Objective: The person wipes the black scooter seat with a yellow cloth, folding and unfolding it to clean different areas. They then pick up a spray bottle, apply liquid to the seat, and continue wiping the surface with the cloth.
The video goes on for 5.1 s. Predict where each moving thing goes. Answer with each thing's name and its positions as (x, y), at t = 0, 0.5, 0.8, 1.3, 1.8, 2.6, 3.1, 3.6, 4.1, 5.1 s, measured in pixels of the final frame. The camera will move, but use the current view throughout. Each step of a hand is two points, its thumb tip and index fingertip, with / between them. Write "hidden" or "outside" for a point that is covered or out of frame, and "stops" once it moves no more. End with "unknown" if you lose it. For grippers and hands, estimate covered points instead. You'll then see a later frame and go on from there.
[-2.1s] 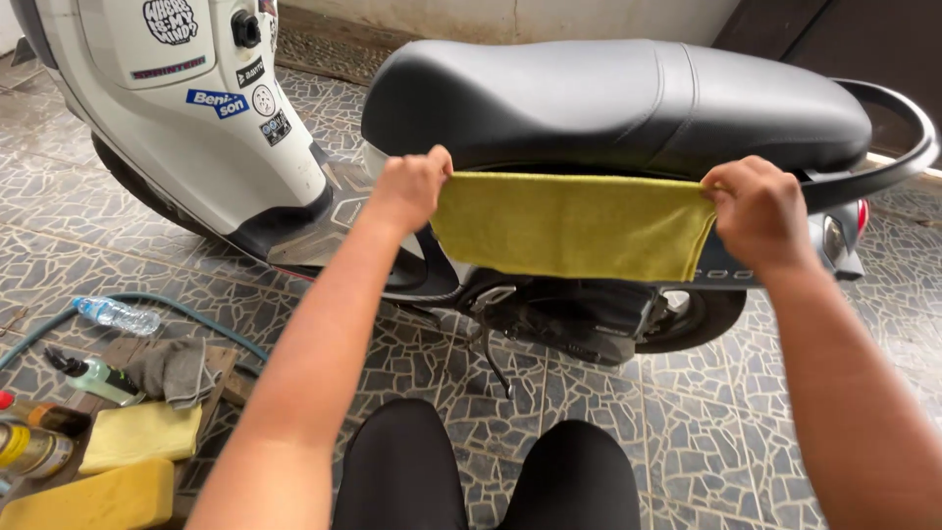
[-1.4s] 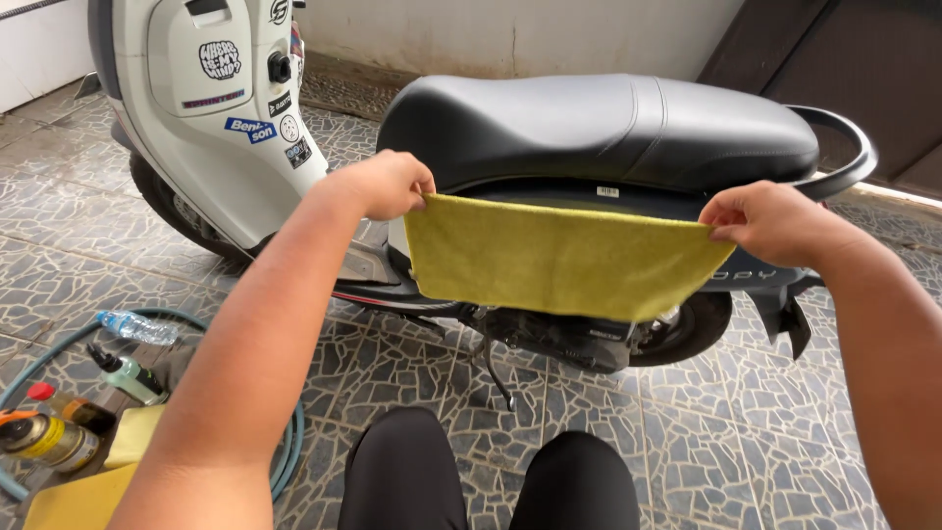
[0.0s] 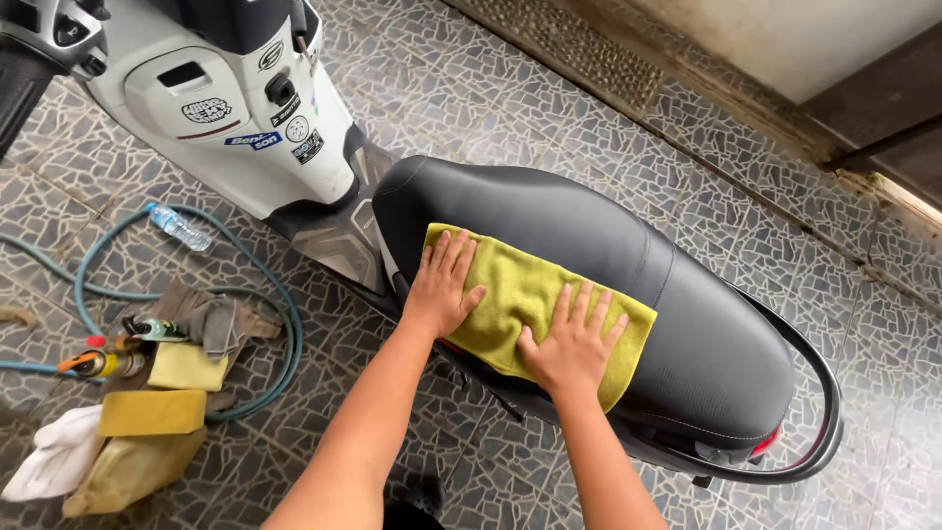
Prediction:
yellow microfiber cloth: (527, 306) (526, 256) (517, 247) (471, 246) (566, 329) (638, 370) (530, 265) (480, 237) (566, 326) (700, 375)
left hand: (486, 290)/(474, 242) (485, 221)/(471, 198) (472, 226)/(462, 188) (410, 237)/(394, 220) (520, 326)/(480, 292) (582, 376)/(558, 328) (489, 257)/(474, 213) (435, 244)/(406, 231) (529, 333)/(481, 313) (678, 386)/(644, 335)
right hand: (522, 332)/(567, 289) (523, 264)/(568, 226) (520, 273)/(550, 233) (460, 258)/(480, 211) (576, 358)/(572, 301) (649, 414)/(658, 353) (533, 296)/(544, 250) (484, 251)/(488, 206) (578, 352)/(569, 299) (721, 423)/(737, 363)

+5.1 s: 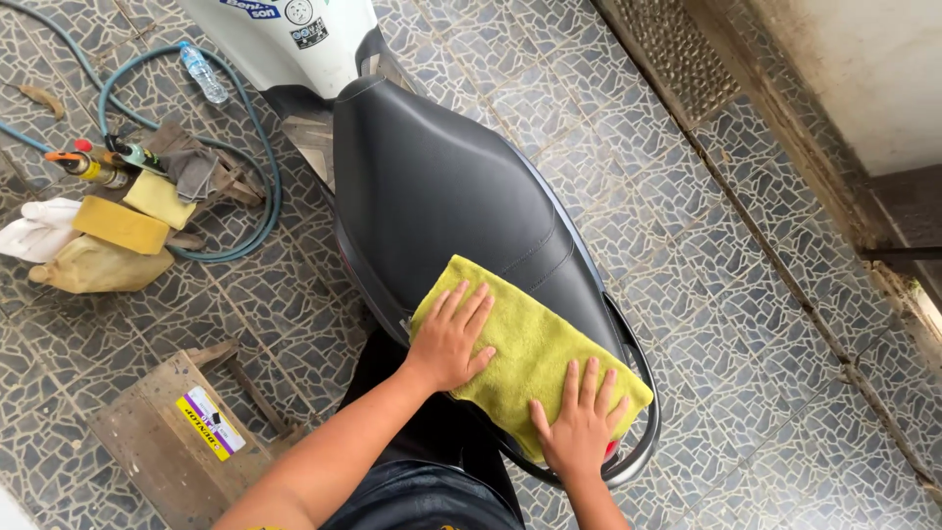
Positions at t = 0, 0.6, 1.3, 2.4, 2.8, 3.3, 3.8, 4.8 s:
yellow microfiber cloth: (527, 353) (478, 225) (406, 165) (510, 340) (549, 143) (471, 137) outside (482, 346)
left hand: (496, 350)/(491, 297) (448, 209)/(434, 163) (376, 170)/(350, 146) (418, 307)/(412, 296) (241, 120)/(259, 119) outside outside (461, 354)/(442, 300)
right hand: (530, 402)/(574, 362) (491, 251)/(518, 213) (394, 180)/(408, 141) (598, 279)/(585, 272) (753, 129)/(743, 122) (926, 97)/outside outside (493, 382)/(524, 336)

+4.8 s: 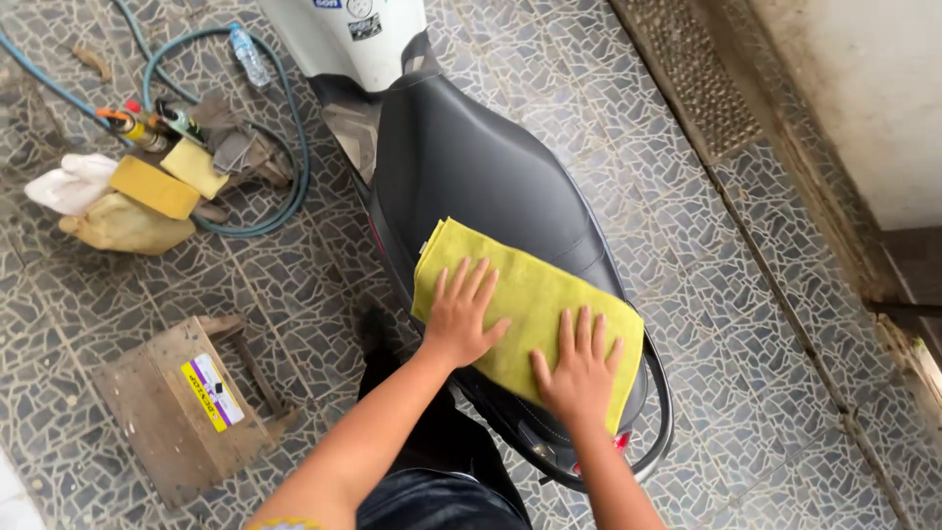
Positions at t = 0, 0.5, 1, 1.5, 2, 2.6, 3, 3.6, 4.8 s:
yellow microfiber cloth: (527, 317) (502, 263) (480, 180) (456, 120) (463, 177) (566, 319) (557, 261) (490, 154) (522, 323)
left hand: (509, 321)/(495, 272) (482, 251)/(472, 214) (463, 173)/(460, 134) (434, 108)/(418, 74) (440, 172)/(414, 131) (568, 330)/(582, 277) (562, 241)/(565, 207) (478, 129)/(468, 99) (500, 324)/(467, 286)
right hand: (534, 350)/(564, 312) (500, 297)/(533, 258) (469, 212)/(502, 182) (449, 142)/(482, 106) (452, 199)/(478, 161) (547, 365)/(600, 342) (542, 284)/(586, 265) (478, 168)/(517, 155) (517, 356)/(544, 303)

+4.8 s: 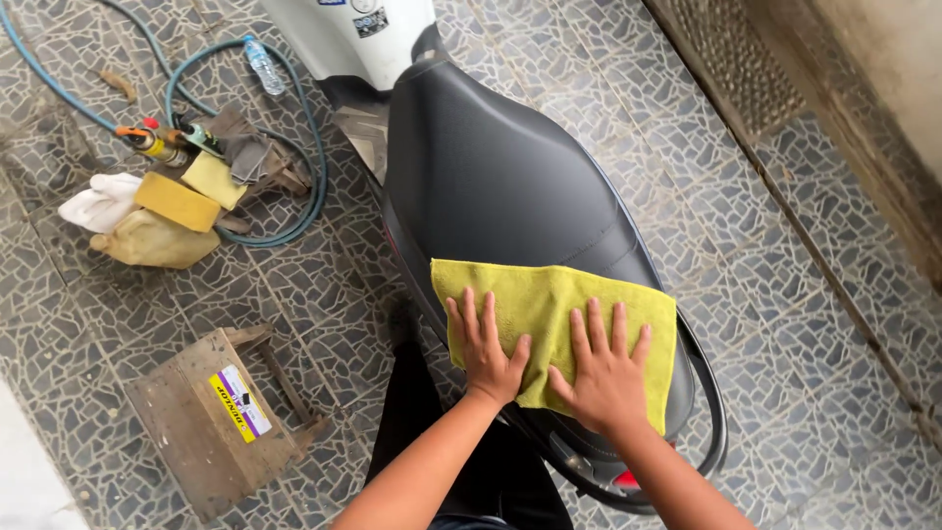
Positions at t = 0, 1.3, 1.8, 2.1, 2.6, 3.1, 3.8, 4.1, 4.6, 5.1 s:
yellow microfiber cloth: (551, 333) (467, 133) (490, 117) (519, 183) (559, 348) (542, 343) (478, 322) (460, 302) (416, 244) (433, 276)
left hand: (527, 336)/(488, 295) (433, 133)/(420, 114) (481, 116)/(467, 75) (509, 185)/(489, 147) (531, 355)/(501, 313) (498, 348)/(464, 307) (447, 284)/(441, 262) (436, 272)/(429, 248) (405, 217)/(403, 204) (423, 258)/(425, 226)
right hand: (547, 370)/(574, 311) (449, 129)/(458, 90) (489, 140)/(511, 106) (543, 204)/(560, 165) (561, 399)/(591, 352) (530, 383)/(560, 332) (454, 343)/(487, 338) (445, 330)/(476, 331) (405, 279)/(421, 262) (440, 323)/(455, 304)

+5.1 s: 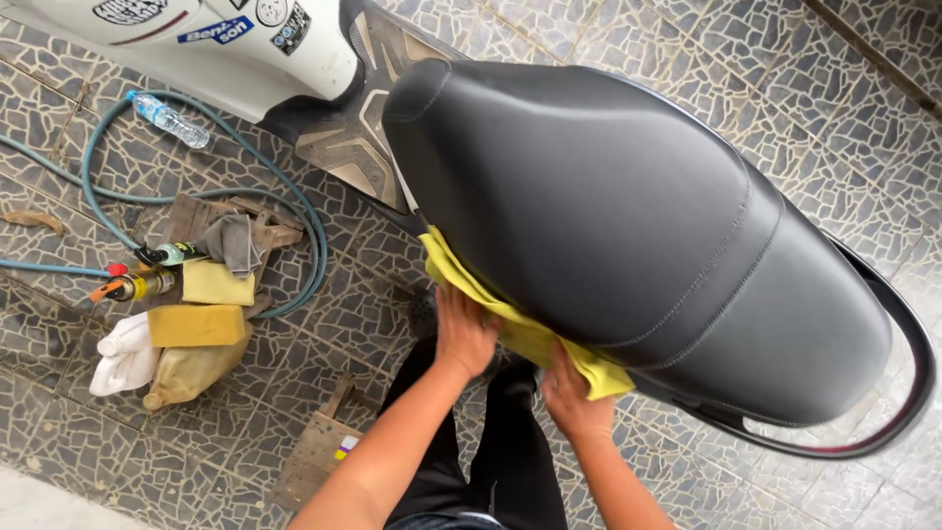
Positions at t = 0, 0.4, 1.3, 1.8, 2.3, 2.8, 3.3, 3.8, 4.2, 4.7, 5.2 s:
yellow microfiber cloth: (518, 327) (613, 376) (610, 409) (567, 366) (559, 381) (551, 397) (542, 413) (636, 456) (700, 437) (711, 335) (792, 167)
left hand: (497, 315)/(475, 277) (589, 407)/(594, 375) (619, 385)/(607, 374) (517, 396)/(520, 377) (503, 347)/(495, 336) (503, 334)/(501, 341) (518, 401)/(518, 399) (685, 469)/(700, 489) (658, 400)/(699, 397) (595, 283)/(625, 267) (544, 26)/(556, 20)
right hand: (553, 370)/(559, 346) (640, 430)/(671, 404) (631, 422)/(645, 402) (556, 403)/(558, 373) (530, 356)/(539, 365) (535, 361)/(537, 363) (569, 411)/(566, 399) (657, 415)/(655, 400) (758, 468)/(768, 448) (893, 352)/(888, 312) outside

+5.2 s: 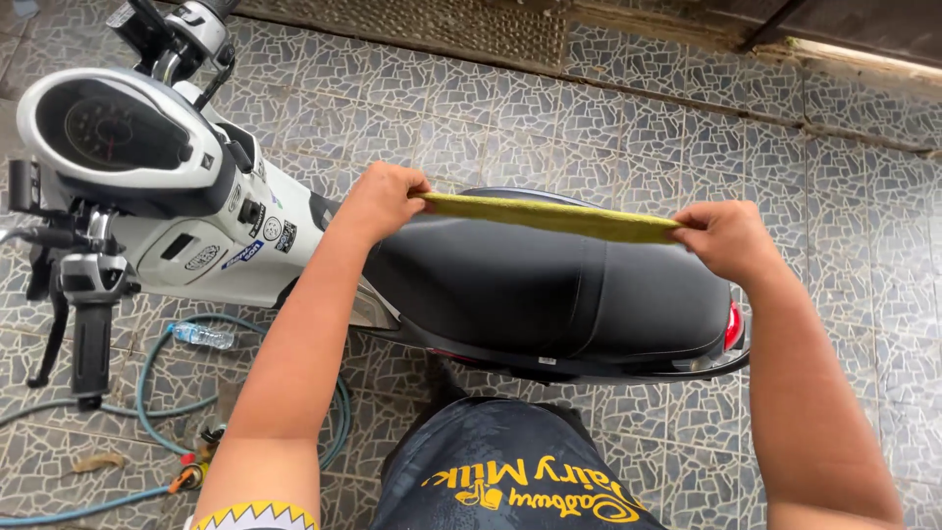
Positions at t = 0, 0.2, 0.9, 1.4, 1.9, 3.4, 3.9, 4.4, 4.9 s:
yellow microfiber cloth: (552, 218) (528, 245) (528, 296) (580, 312) (607, 298) (433, 251) (537, 316) (543, 264) (583, 258)
left hand: (422, 203)/(426, 199) (420, 215)/(411, 208) (504, 298)/(495, 263) (554, 327)/(538, 289) (586, 318)/(566, 275) (394, 270)/(369, 265) (510, 334)/(485, 309) (508, 272)/(500, 242) (557, 256)/(549, 223)
right hand: (677, 234)/(668, 232) (673, 251)/(669, 270) (556, 310)/(581, 275) (610, 335)/(631, 297) (632, 329)/(633, 290) (424, 278)/(414, 245) (549, 345)/(544, 306) (561, 276)/(581, 237) (603, 272)/(624, 244)

